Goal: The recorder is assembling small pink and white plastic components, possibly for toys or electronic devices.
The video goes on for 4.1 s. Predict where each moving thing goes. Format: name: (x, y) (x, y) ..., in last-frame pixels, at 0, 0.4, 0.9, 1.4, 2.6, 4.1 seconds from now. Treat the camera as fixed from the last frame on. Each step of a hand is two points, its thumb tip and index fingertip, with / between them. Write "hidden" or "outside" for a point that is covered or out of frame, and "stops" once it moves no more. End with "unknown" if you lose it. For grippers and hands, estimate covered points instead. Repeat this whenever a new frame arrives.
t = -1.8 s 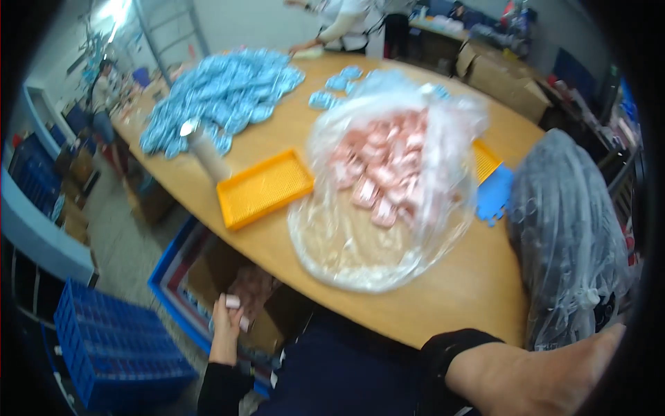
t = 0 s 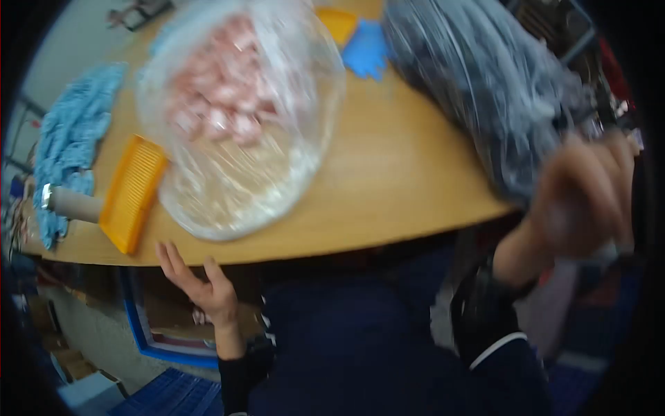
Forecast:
small clear-handled screwdriver: hidden (518, 239) (504, 229) (508, 242) hidden (472, 297)
left hand: (204, 262)/(167, 247) (280, 239)/(266, 211) (263, 228)/(227, 204) (262, 221)/(233, 199) (284, 208)/(249, 191) (427, 386)/(423, 382)
right hand: (628, 176)/(631, 174) (538, 228)/(524, 220) (521, 213)/(511, 209) (507, 242)/(505, 230) (480, 189)/(475, 170) (487, 302)/(461, 291)

